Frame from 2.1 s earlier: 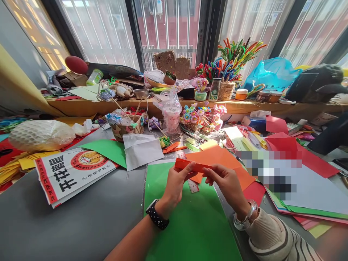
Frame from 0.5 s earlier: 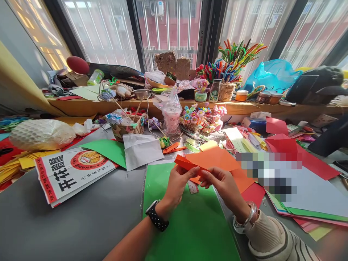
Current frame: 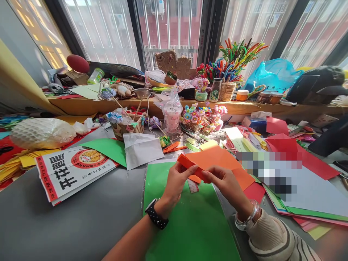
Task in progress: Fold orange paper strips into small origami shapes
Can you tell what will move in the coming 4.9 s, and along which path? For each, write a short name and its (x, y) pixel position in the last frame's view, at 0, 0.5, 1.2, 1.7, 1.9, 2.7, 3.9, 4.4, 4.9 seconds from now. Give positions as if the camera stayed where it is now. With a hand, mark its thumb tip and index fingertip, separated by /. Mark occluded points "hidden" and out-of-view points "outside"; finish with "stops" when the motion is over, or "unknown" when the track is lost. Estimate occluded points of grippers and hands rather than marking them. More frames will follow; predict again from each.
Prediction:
small orange paper strip: (194, 167) (195, 168) (198, 169) (199, 173) (199, 174) (206, 185) (198, 201) (204, 184) (209, 172)
left hand: (197, 167)/(196, 166) (197, 166)/(193, 163) (193, 163)/(184, 156) (197, 167)/(190, 159) (198, 168)/(190, 161) (201, 170)/(191, 161) (206, 182)/(198, 168) (205, 181)/(195, 168) (201, 175)/(192, 165)
right hand: (204, 172)/(203, 179) (204, 173)/(203, 178) (207, 171)/(206, 177) (204, 174)/(204, 180) (204, 175)/(204, 180) (203, 176)/(206, 184) (202, 176)/(209, 186) (212, 164)/(218, 176) (220, 158)/(223, 170)

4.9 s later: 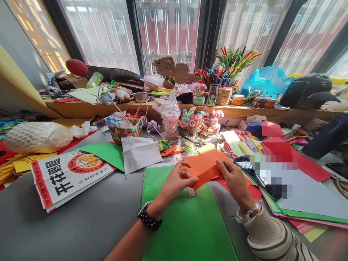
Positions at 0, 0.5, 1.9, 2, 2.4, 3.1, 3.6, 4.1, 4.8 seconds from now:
small orange paper strip: (207, 175) (199, 176) (200, 172) stops
left hand: (199, 179)/(190, 169) (197, 177)/(198, 167) (189, 172)/(189, 164) (191, 173)/(191, 164) (194, 177)/(196, 168) (192, 175)/(194, 163) (190, 174)/(192, 166) (194, 176)/(196, 170) (194, 176)/(195, 168)
right hand: (218, 162)/(220, 174) (204, 176)/(199, 176) (208, 171)/(205, 167) (204, 174)/(202, 174) (207, 174)/(202, 176) (210, 173)/(205, 174) (213, 169)/(208, 168) (205, 174)/(202, 173) (209, 173)/(203, 171)

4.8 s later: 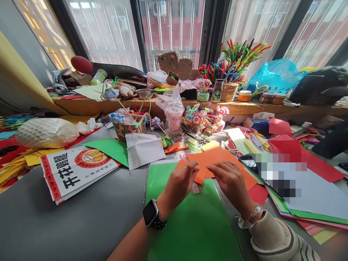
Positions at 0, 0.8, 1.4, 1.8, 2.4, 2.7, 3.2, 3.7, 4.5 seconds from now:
small orange paper strip: (203, 167) (206, 167) (218, 168) (210, 179) (208, 175) (210, 178) (213, 175) (205, 171) (201, 178)
left hand: (197, 173)/(199, 165) (201, 170)/(191, 162) (200, 172)/(190, 164) (206, 183)/(195, 172) (205, 178)/(193, 170) (206, 183)/(196, 173) (207, 179)/(195, 171) (203, 172)/(200, 167) (209, 178)/(207, 172)
right hand: (213, 170)/(207, 168) (212, 167)/(211, 173) (213, 166)/(210, 169) (211, 168)/(209, 173) (223, 163)/(207, 166) (209, 170)/(205, 172) (229, 157)/(224, 158) (207, 170)/(210, 182) (205, 179)/(208, 187)

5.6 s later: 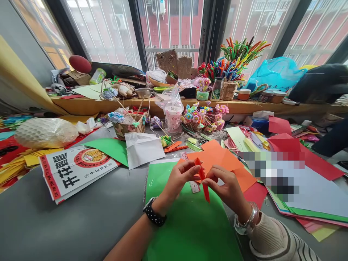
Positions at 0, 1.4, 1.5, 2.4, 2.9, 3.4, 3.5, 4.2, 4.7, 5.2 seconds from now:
small orange paper strip: (203, 178) (207, 191) (207, 191) (204, 192) (202, 191) (204, 197) (203, 194) (202, 202) (201, 196) (201, 198)
left hand: (199, 167)/(203, 164) (199, 166)/(203, 174) (199, 166)/(203, 175) (199, 168)/(202, 174) (200, 169)/(202, 175) (202, 172)/(204, 180) (203, 173)/(204, 176) (208, 185)/(202, 168) (205, 179)/(197, 165) (203, 174)/(195, 164)
right hand: (202, 179)/(211, 186) (212, 175)/(205, 171) (212, 176)/(204, 171) (210, 179)/(200, 176) (205, 173)/(207, 174) (205, 175)/(209, 181) (205, 174)/(209, 179) (204, 178)/(212, 187) (204, 175)/(205, 181) (202, 176)/(199, 181)

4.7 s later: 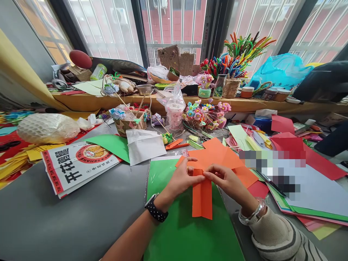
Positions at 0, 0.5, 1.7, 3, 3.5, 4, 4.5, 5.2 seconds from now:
small orange paper strip: (202, 194) (202, 195) (205, 187) (210, 159) (205, 158) stops
left hand: (206, 177)/(198, 163) (204, 171)/(197, 161) (200, 165)/(190, 157) (198, 165)/(196, 166) (198, 164)/(198, 167) (201, 165)/(197, 167) (205, 169)/(197, 161) (207, 173)/(198, 162)
right hand: (205, 172)/(206, 179) (203, 174)/(200, 178) (207, 171)/(205, 173) (208, 173)/(202, 170) (210, 173)/(203, 173) (208, 172)/(203, 174) stops

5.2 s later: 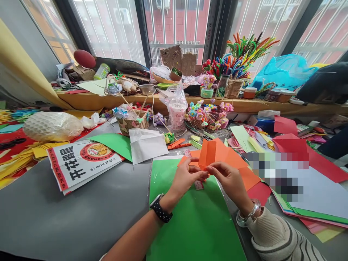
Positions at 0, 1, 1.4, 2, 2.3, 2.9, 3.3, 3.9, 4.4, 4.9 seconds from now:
small orange paper strip: (207, 157) (206, 158) (206, 157) (209, 160) (211, 159) (214, 158) (206, 157) (201, 159) (196, 155) (203, 161)
left hand: (210, 172)/(201, 161) (210, 172)/(199, 162) (210, 172)/(196, 163) (213, 176)/(199, 166) (211, 175)/(198, 165) (210, 174)/(199, 163) (206, 169)/(197, 162) (206, 168)/(196, 158) (201, 163)/(191, 156) (207, 170)/(198, 161)
right hand: (210, 169)/(208, 171) (208, 169)/(205, 173) (211, 166)/(209, 175) (210, 166)/(211, 177) (210, 167)/(217, 178) (212, 165)/(221, 177) (207, 170)/(211, 179) (203, 174)/(206, 182) (202, 179)/(204, 184) (211, 167)/(211, 174)

